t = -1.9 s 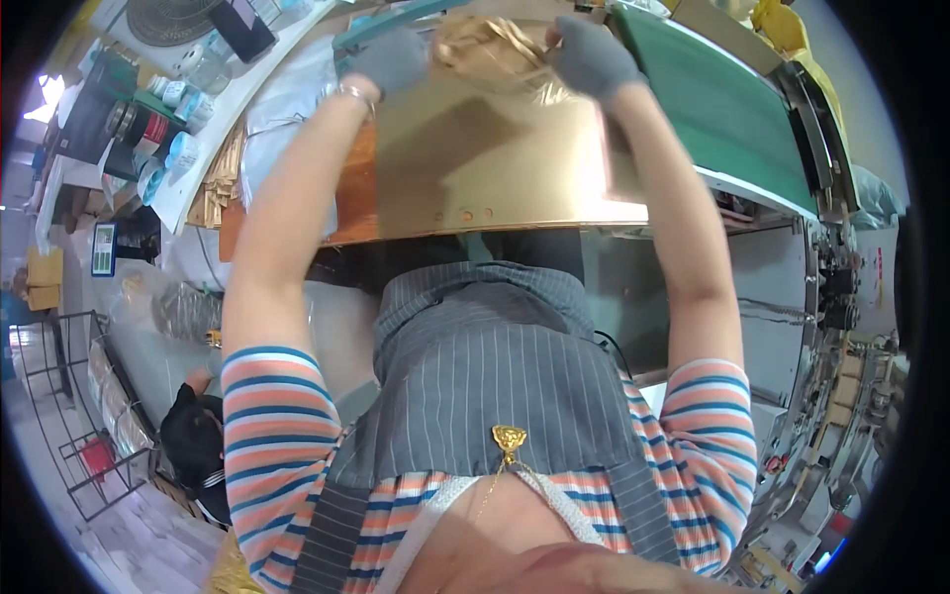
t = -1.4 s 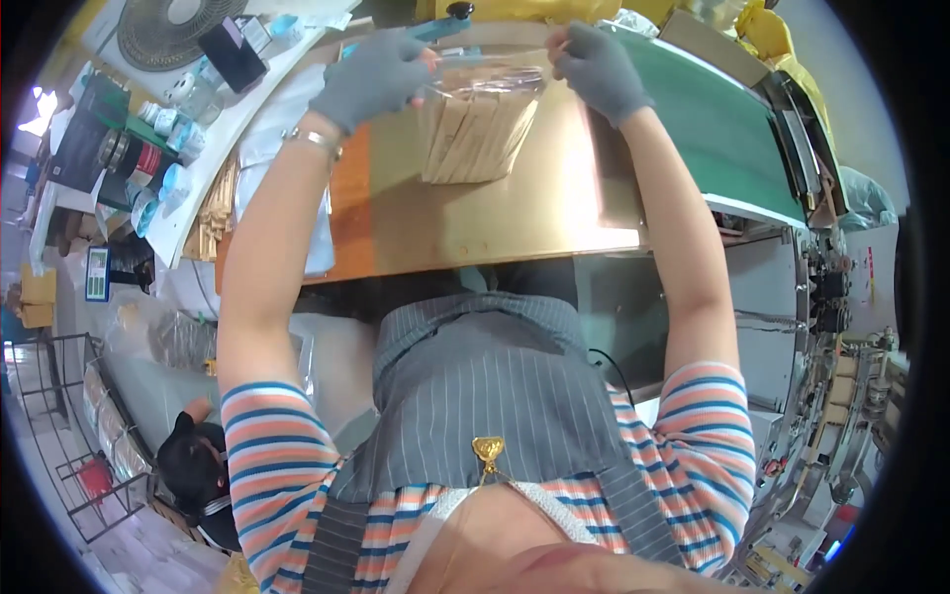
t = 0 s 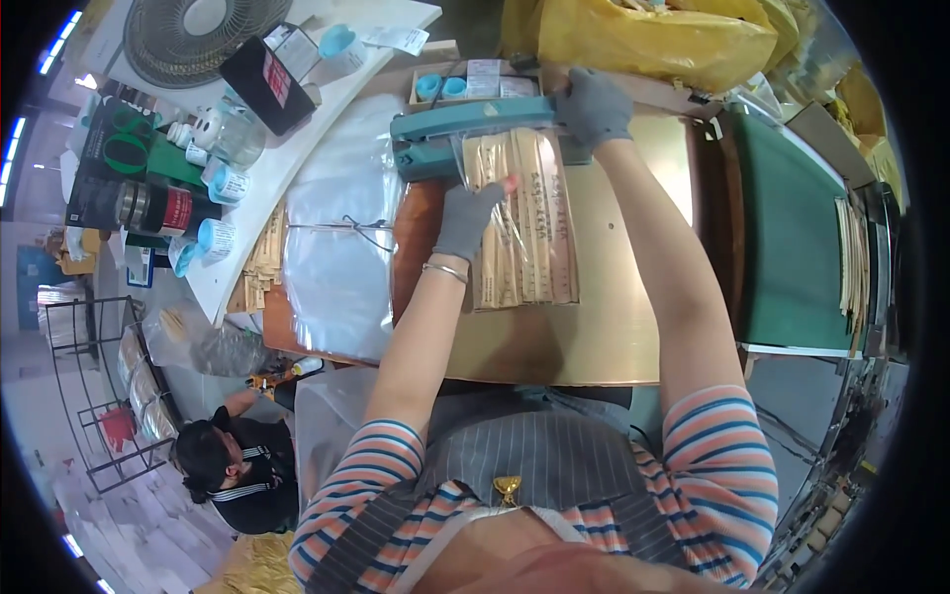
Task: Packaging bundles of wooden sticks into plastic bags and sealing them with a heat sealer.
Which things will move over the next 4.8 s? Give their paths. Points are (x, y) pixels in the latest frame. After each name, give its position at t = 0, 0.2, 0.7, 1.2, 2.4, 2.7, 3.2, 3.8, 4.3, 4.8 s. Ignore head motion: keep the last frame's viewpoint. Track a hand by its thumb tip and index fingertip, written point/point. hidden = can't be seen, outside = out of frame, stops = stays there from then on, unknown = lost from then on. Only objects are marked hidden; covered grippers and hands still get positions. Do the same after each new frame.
clear bag of paper-wrapped sticks: (520, 220) (522, 218) (446, 262) stops
few chopsticks in paper sleeves: hidden hidden hidden (874, 297) (599, 369) (591, 370) (522, 383) (645, 425) (669, 396) (622, 314)
bare wooden chopsticks: hidden hidden hidden hidden hidden (671, 342) (720, 341) (782, 338) (733, 348) (807, 320)
left hand: (512, 184)/(507, 180) (514, 181)/(504, 171) (373, 220)/(344, 202) (445, 253)/(437, 239) (574, 413)/(581, 376) (562, 401)/(578, 411) (521, 410)/(552, 416) (607, 443)/(607, 446) (625, 428)/(599, 432) (586, 350)/(592, 366)
right hand: (562, 84)/(572, 87) (563, 81)/(575, 82) (838, 314)/(844, 317) (859, 330)/(865, 325) (705, 320)/(692, 309) (612, 388)/(589, 378) (723, 446)/(702, 422) (751, 361)/(732, 353) (756, 364)/(732, 347) (844, 329)/(840, 318)

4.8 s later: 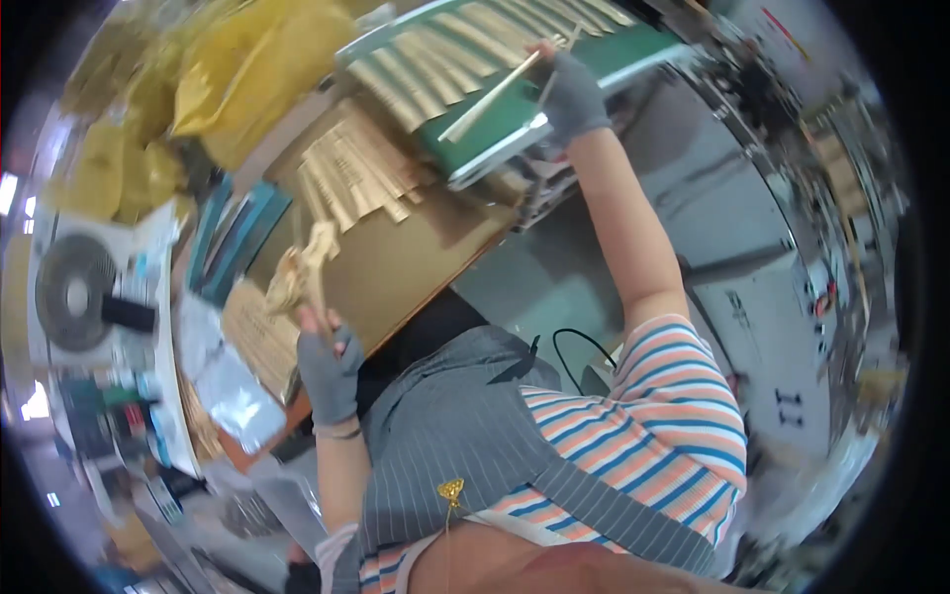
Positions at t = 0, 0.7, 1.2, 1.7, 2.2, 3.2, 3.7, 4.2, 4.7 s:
few chopsticks in paper sleeves: (304, 276) (255, 332) (428, 199) hidden hidden hidden hidden hidden hidden
couple of paper-wrapped sticks: hidden hidden hidden hidden (202, 388) (278, 237) hidden hidden hidden
bundle of paper-wrapped sticks: (356, 171) (356, 171) (356, 171) (356, 171) (356, 171) (356, 171) (357, 186) (323, 228) (292, 303)
left hand: (303, 316)/(331, 320) (255, 329)/(274, 334) (417, 297)/(424, 284) (272, 398)/(275, 388) (203, 394)/(197, 393) (279, 262)/(285, 261) (305, 190)/(306, 201) (302, 210)/(308, 210) (324, 336)/(295, 283)
right hand: (538, 45)/(524, 47) (777, 188)/(787, 186) (411, 244)/(400, 227) (280, 215)/(286, 212) (360, 315)/(350, 299) (326, 257)/(311, 226) (340, 145)/(382, 109) (303, 204)/(307, 209) (272, 336)/(253, 265)

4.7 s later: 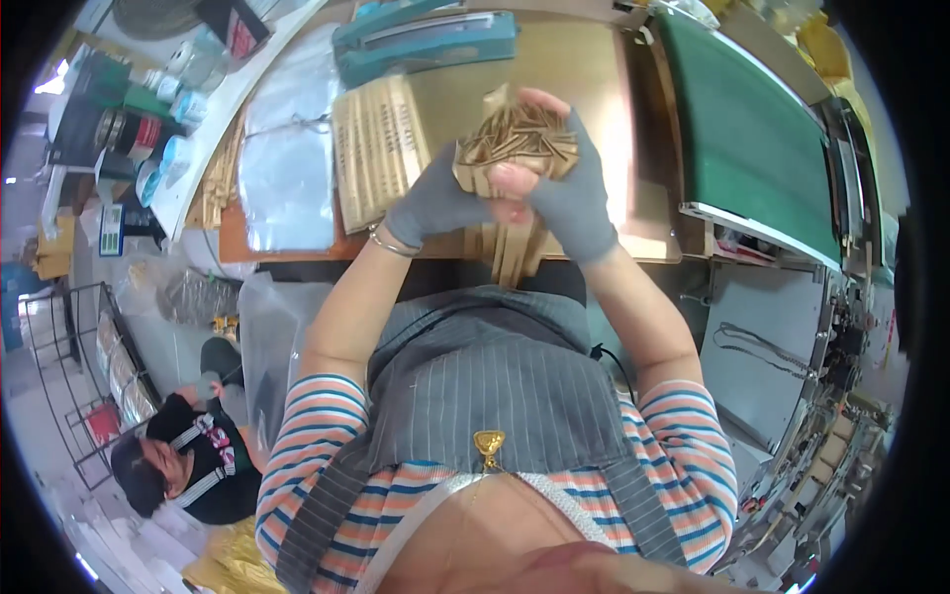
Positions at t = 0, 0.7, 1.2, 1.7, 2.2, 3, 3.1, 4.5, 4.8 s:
bundle of paper-wrapped sticks: (515, 160) (459, 290) (464, 290) (501, 281) (498, 284) (544, 132) (552, 131) (460, 102) (456, 118)
small clear plastic bag: hidden (305, 182) (280, 173) (425, 135) (477, 233) (544, 120) (556, 119) (460, 104) (456, 119)
left hand: (522, 224)/(529, 144) (305, 212)/(294, 209) (269, 152)/(297, 162) (494, 137)/(482, 148) (501, 310)/(478, 317) (482, 69)/(481, 68) (500, 57)/(504, 59) (448, 66)/(449, 70) (441, 81)/(438, 81)
right hand: (502, 184)/(524, 90) (453, 179)/(444, 187) (440, 177)/(410, 167) (514, 168)/(488, 149) (527, 277)/(526, 276) (630, 71)/(627, 71) (648, 59)/(651, 44) outside (491, 55)/(510, 40)

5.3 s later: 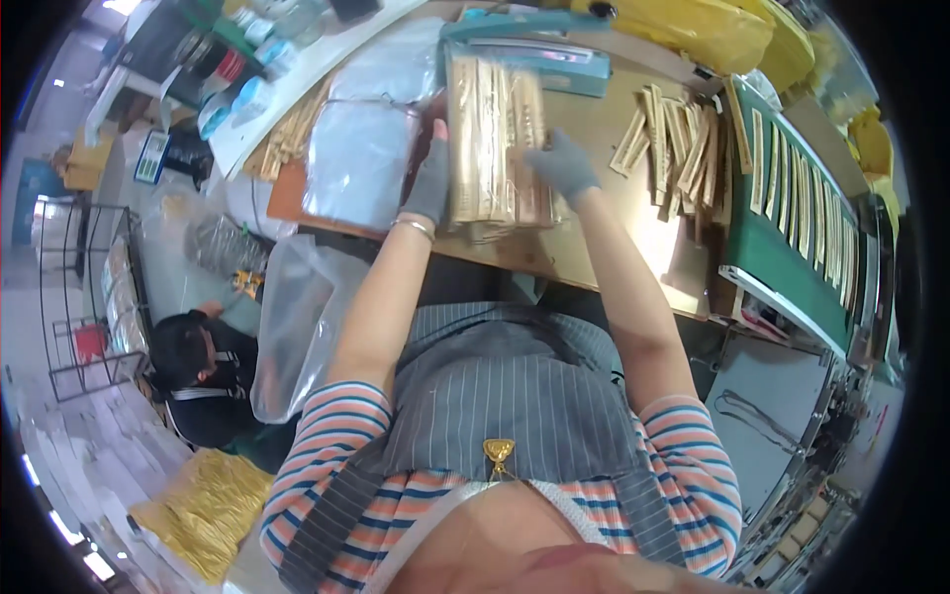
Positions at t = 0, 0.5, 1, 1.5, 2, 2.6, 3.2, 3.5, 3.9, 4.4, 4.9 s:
clear bag of paper-wrapped sticks: (497, 186) (376, 246) hidden hidden hidden hidden hidden hidden hidden hidden hidden
bundle of paper-wrapped sticks: (497, 141) (337, 220) (353, 356) (320, 320) (320, 320) hidden hidden hidden hidden hidden hidden
small clear plastic bag: (497, 141) (337, 220) (353, 356) (320, 320) (320, 320) hidden hidden hidden hidden hidden hidden
large translucent plastic sack: (304, 319) (311, 336) (349, 347) (310, 336) (274, 320) stops
bundle of paper-wrapped sticks: (675, 148) (675, 148) (675, 148) (675, 148) (675, 148) (675, 148) (675, 148) (675, 148) (656, 132) (614, 155) (589, 143)
small clear plastic bag: hidden hidden hidden hidden (350, 180) (364, 172) (553, 205) (478, 144) (531, 113) (557, 113) (499, 80)
left hand: (433, 140)/(453, 133) (282, 348)/(244, 331) (283, 411)/(296, 416) (253, 397)/(258, 411) (337, 183)/(322, 170) (356, 187)/(349, 185) (541, 198)/(526, 208) (438, 127)/(448, 99) (615, 126)/(586, 106) (614, 108)/(606, 121) (578, 203)/(569, 106)
right hand: (521, 149)/(528, 138) (375, 245)/(358, 217) (345, 343)/(335, 328) (304, 271)/(261, 257) (525, 236)/(540, 201) (529, 233)/(544, 205) (580, 196)/(597, 203) (701, 120)/(726, 110) (672, 115)/(708, 127) (619, 118)/(610, 134) (590, 181)/(616, 91)

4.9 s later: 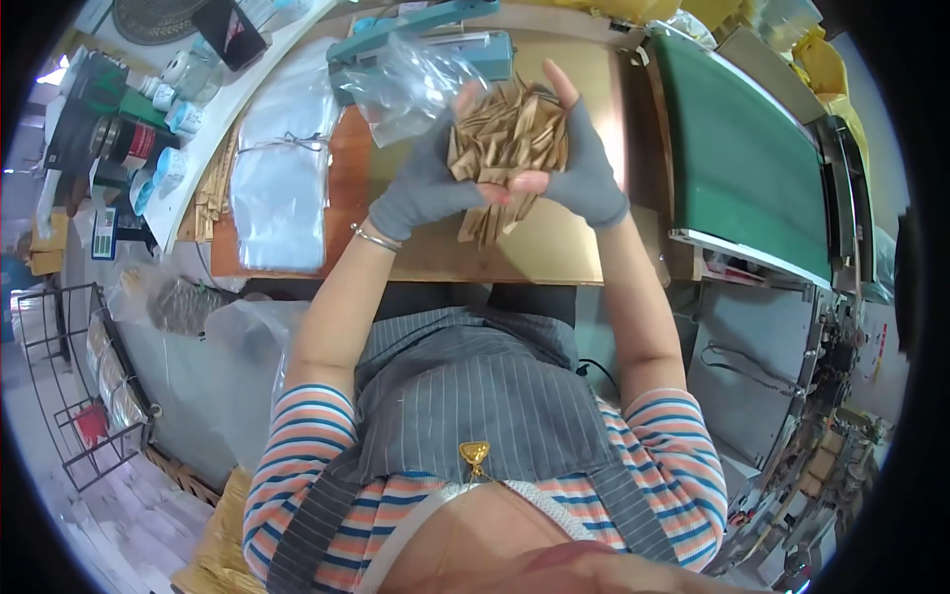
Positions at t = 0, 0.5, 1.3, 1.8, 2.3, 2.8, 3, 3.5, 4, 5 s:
bundle of paper-wrapped sticks: (509, 141) (479, 317) (488, 307) (501, 147) (504, 158) (437, 155) (461, 153) (438, 121) (425, 144) (418, 148)
small clear plastic bag: (408, 89) (445, 173) (494, 291) (518, 157) (508, 147) (435, 146) (460, 148) (437, 119) (424, 144) (418, 148)
left hand: (511, 203)/(490, 101) (423, 206)/(460, 188) (430, 323)/(413, 321) (429, 122)/(429, 117) (446, 83)/(454, 77) (456, 137)/(452, 110) (457, 119)/(454, 115) (425, 105)/(426, 103) (404, 144)/(397, 143) (392, 202)/(424, 203)
right hand: (515, 182)/(536, 77) (458, 229)/(429, 206) (490, 240)/(487, 223) (559, 124)/(564, 111) (617, 97)/(613, 84) (489, 45)/(500, 47) outside (494, 12)/(503, 16) (516, 113)/(532, 88) (483, 177)/(486, 176)

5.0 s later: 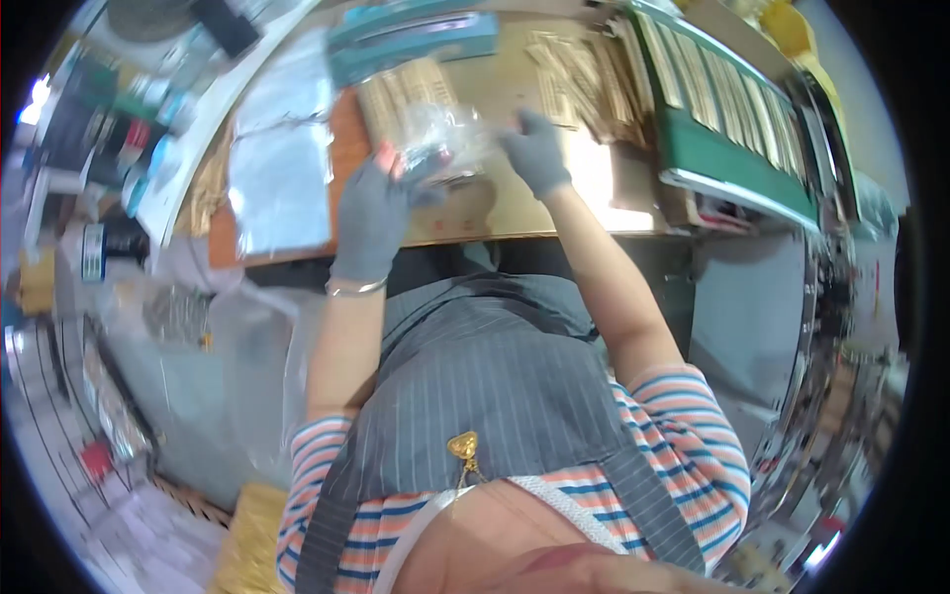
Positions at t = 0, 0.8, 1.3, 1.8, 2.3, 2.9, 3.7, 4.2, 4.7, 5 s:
small clear plastic bag: (442, 146) (422, 98) (439, 91) (418, 107) (414, 107) (411, 115) (427, 117) (441, 113) (417, 78) (437, 157)
bundle of paper-wrapped sticks: (586, 82) (565, 83) (551, 93) (551, 93) (551, 93) (551, 93) (560, 100) (509, 128) (518, 112) (505, 224)
left hand: (396, 154)/(425, 154) (505, 89)/(476, 79) (510, 90)/(483, 73) (474, 94)/(457, 85) (479, 95)/(460, 84) (478, 102)/(458, 89) (502, 105)/(477, 92) (511, 75)/(477, 89) (528, 153)/(503, 74) (503, 195)/(519, 155)
right hand: (474, 136)/(477, 136) (572, 74)/(590, 68) (558, 178)/(582, 159) (561, 171)/(594, 155) (560, 171)/(590, 154) (565, 177)/(591, 156) (626, 61)/(650, 48) (512, 75)/(511, 83) (532, 141)/(538, 49) (501, 148)/(505, 76)

